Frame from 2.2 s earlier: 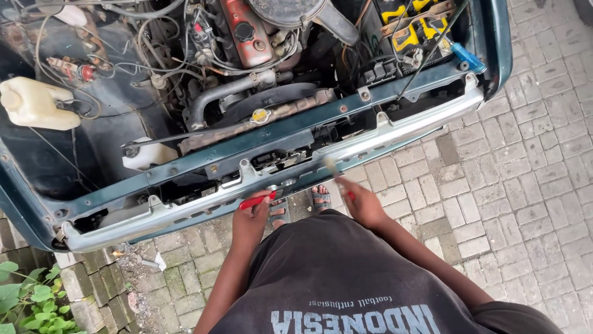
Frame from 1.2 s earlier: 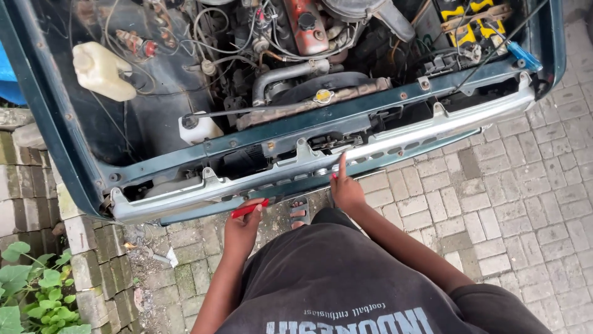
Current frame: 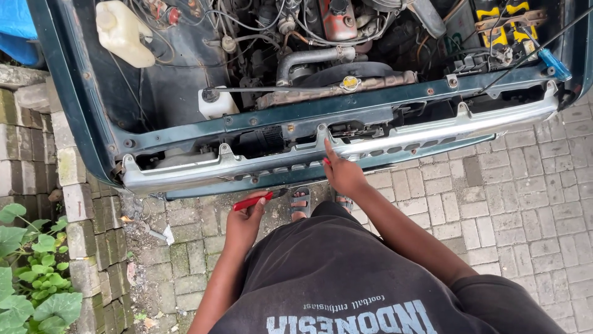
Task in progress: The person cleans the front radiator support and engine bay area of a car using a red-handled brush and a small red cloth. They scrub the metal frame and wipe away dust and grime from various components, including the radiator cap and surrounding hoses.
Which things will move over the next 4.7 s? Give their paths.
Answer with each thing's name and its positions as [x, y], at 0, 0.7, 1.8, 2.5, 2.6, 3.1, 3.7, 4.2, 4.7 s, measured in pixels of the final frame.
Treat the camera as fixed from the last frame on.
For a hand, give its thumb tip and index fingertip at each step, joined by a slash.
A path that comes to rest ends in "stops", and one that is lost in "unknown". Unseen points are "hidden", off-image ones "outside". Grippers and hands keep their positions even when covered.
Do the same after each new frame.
flat red-handled brush: [258, 199] [252, 195] [305, 153] [352, 132] [357, 131] [375, 129] [387, 126] [396, 130] [395, 131]
round brush with red-tipped handle: [326, 161] [320, 183] hidden [465, 155] [488, 128] [507, 111] [508, 115] [495, 129] [474, 133]
left hand: [262, 200]/[266, 191] [256, 195]/[259, 186] [309, 153]/[317, 153] [356, 135]/[360, 131] [360, 134]/[365, 130] [379, 130]/[382, 127] [392, 126]/[394, 123] [402, 131]/[404, 129] [401, 131]/[403, 130]
right hand: [325, 165]/[327, 141] [322, 188]/[311, 170] [405, 249]/[402, 254] [477, 147]/[458, 159] [497, 119]/[478, 136] [514, 112]/[503, 109] [518, 116]/[501, 113] [508, 130]/[487, 124] [476, 141]/[470, 126]

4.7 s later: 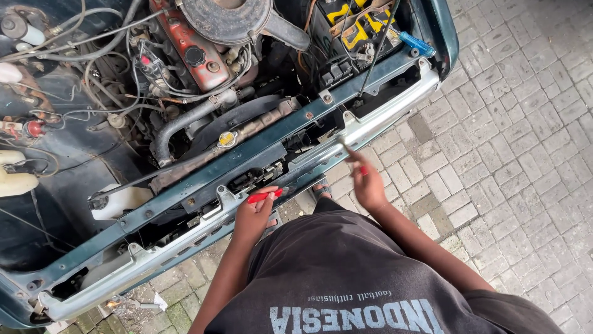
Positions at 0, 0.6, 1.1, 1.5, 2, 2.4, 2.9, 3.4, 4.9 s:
flat red-handled brush: [268, 195] [263, 200] [259, 203] [257, 211] [265, 207] [286, 189] [301, 162] [315, 142] [327, 138]
round brush with red-tipped handle: [353, 156] [319, 175] [304, 182] [306, 182] [368, 137] [381, 128] [447, 100] [462, 74] [430, 73]
left hand: [271, 196]/[278, 187] [267, 199]/[272, 190] [262, 205]/[268, 196] [260, 211]/[265, 201] [271, 207]/[277, 197] [290, 189]/[294, 182] [306, 160]/[310, 154] [320, 138]/[322, 132] [331, 137]/[331, 131]
right hand: [356, 164]/[348, 149] [324, 181]/[313, 171] [310, 186]/[298, 178] [309, 186]/[305, 181] [374, 144]/[364, 132] [385, 126]/[381, 126] [460, 100]/[446, 96] [479, 71]/[459, 71] [435, 82]/[425, 66]

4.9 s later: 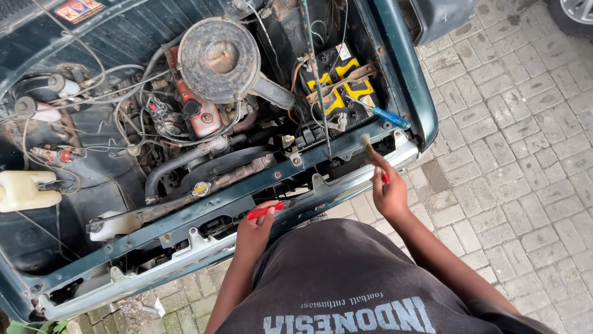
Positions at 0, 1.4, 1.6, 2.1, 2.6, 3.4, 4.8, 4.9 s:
flat red-handled brush: [268, 210] [263, 212] [263, 211] [264, 212] [257, 218] [255, 220] [192, 249] [185, 254]
round brush with red-tipped handle: [375, 159] [355, 158] [351, 159] [350, 151] [375, 151] [329, 168] [289, 171] [288, 173]
left hand: [270, 210]/[275, 202] [264, 211]/[269, 203] [266, 211]/[271, 202] [265, 212]/[269, 204] [258, 220]/[262, 212] [256, 221]/[260, 212] [192, 251]/[202, 240] [186, 254]/[195, 243]
right hand: [379, 169]/[371, 151] [368, 154]/[351, 153] [362, 156]/[346, 155] [355, 152]/[343, 148] [390, 150]/[371, 147] [340, 172]/[325, 168] [286, 174]/[291, 170] [284, 177]/[289, 173]

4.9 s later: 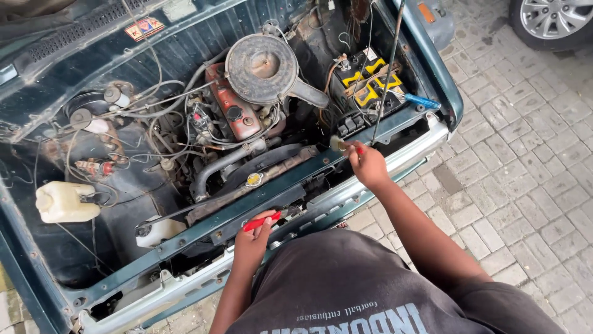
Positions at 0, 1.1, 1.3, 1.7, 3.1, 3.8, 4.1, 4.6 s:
flat red-handled brush: [265, 220] [205, 205] [205, 207] [204, 205] [204, 210] [204, 210] [199, 214] [199, 213]
round brush with red-tipped handle: [347, 147] [305, 184] [310, 175] [291, 195] [267, 200] [269, 215] [284, 206] [309, 198]
left hand: [267, 218]/[273, 210] [189, 207]/[199, 193] [189, 208]/[198, 193] [189, 207]/[194, 191] [191, 212]/[185, 204] [191, 211]/[186, 206] [184, 212]/[183, 209] [186, 215]/[183, 209]
right hand: [345, 149]/[346, 148] [312, 179]/[301, 183] [311, 181]/[301, 176] [300, 188]/[288, 191] [273, 197]/[263, 198] [273, 214]/[264, 213] [285, 203]/[284, 203] [313, 200]/[310, 196]

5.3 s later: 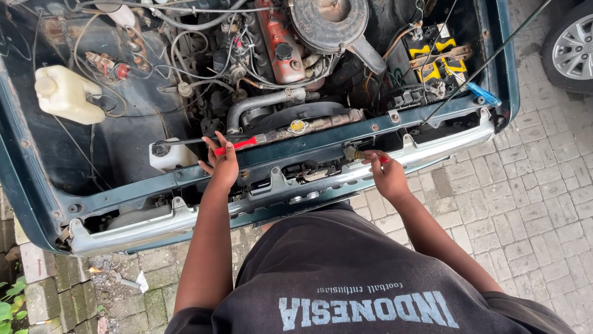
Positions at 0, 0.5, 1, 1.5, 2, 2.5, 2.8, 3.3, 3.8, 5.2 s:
flat red-handled brush: [240, 145] [239, 145] [239, 145] [237, 144] [237, 145] [246, 143] [244, 145] [242, 147] [323, 152] [407, 169]
round brush with red-tipped handle: [367, 156] [367, 160] [382, 163] [382, 174] [384, 184] [385, 186] [418, 174] [415, 176] [436, 158] [533, 42]
left hand: [230, 138]/[222, 134] [227, 139]/[220, 132] [226, 140]/[218, 131] [225, 142]/[215, 131] [224, 149]/[214, 134] [231, 141]/[223, 130] [228, 145]/[222, 128] [232, 142]/[231, 130] [330, 145]/[335, 135] [418, 162]/[408, 149]
right hand: [368, 152]/[366, 161] [371, 158]/[366, 159] [390, 163]/[383, 162] [390, 182]/[383, 170] [389, 192]/[384, 180] [390, 196]/[387, 183] [422, 173]/[417, 170] [432, 176]/[413, 174] [447, 160]/[433, 155] [542, 45]/[530, 43]

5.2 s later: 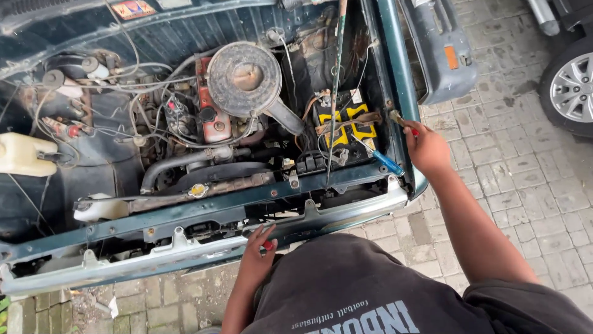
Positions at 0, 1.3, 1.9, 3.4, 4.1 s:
flat red-handled brush: [265, 247] [294, 233] [292, 232] [223, 241] [230, 231]
round brush with red-tipped handle: [404, 124] [419, 194] [409, 210] [314, 227] [345, 227]
left hand: [276, 241]/[275, 225] [306, 227]/[307, 212] [304, 225]/[305, 211] [234, 240]/[246, 225] [228, 230]/[242, 224]
right hand: [408, 129]/[405, 124] [422, 202]/[419, 195] [409, 214]/[403, 206] [315, 232]/[313, 222] [347, 233]/[343, 223]

